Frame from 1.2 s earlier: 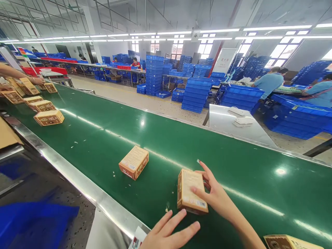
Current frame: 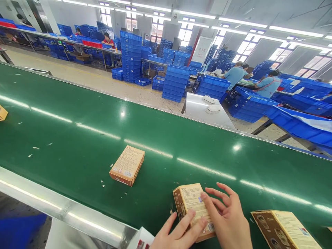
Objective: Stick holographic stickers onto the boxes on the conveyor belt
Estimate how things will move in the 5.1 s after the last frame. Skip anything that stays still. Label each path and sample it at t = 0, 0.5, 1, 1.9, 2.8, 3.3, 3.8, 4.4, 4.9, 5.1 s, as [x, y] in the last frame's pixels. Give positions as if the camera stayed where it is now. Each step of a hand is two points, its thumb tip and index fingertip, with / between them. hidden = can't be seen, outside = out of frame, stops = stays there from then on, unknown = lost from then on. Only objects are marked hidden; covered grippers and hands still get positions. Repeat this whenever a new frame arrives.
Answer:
tan and brown carton: [193, 211] [209, 224] [209, 224] [209, 224] [209, 224] hidden hidden hidden hidden hidden
tan and brown carton: [127, 165] [127, 165] [127, 165] [173, 195] [197, 207] hidden hidden hidden hidden hidden
sheet of holographic stickers: [142, 241] outside [155, 245] [119, 243] [165, 240] [152, 171] [173, 164] [186, 174] [191, 177] [191, 178]
small holographic sticker: [201, 199] [218, 222] [218, 222] hidden hidden hidden hidden hidden hidden hidden
small holographic sticker: hidden hidden [184, 200] [179, 185] [201, 193] hidden hidden hidden hidden hidden
left hand: [201, 247]/[203, 225] outside/[168, 248] [156, 242]/[153, 241] [175, 248]/[170, 245] [183, 244]/[180, 240] [177, 175]/[171, 164] [186, 150]/[182, 152] [192, 158]/[180, 160] [196, 156]/[186, 159] [195, 154]/[184, 160]

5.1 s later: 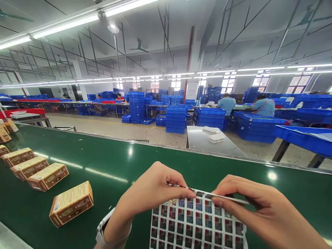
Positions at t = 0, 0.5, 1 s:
sheet of holographic stickers: [197, 225] [196, 226] [202, 219]
left hand: [196, 197]/[189, 204] [193, 198]/[189, 202] [189, 187]/[185, 191]
right hand: [214, 194]/[216, 207] [210, 196]/[211, 208] [225, 193]/[226, 202]

